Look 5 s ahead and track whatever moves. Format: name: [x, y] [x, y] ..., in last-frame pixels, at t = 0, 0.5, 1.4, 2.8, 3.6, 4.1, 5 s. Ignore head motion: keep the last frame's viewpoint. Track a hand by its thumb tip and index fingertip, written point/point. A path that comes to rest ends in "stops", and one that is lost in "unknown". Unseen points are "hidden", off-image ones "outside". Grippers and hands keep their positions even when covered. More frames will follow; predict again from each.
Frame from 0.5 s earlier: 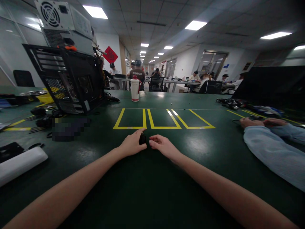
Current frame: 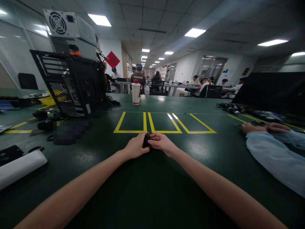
black computer mouse: [146, 141] [145, 147] stops
left hand: [149, 148]/[149, 134] [148, 155]/[151, 137] stops
right hand: [149, 142]/[149, 138] [149, 150]/[148, 144] [150, 147]/[148, 141] [149, 150]/[149, 142] [149, 153]/[149, 144] [148, 150]/[148, 143] [149, 149]/[149, 144]

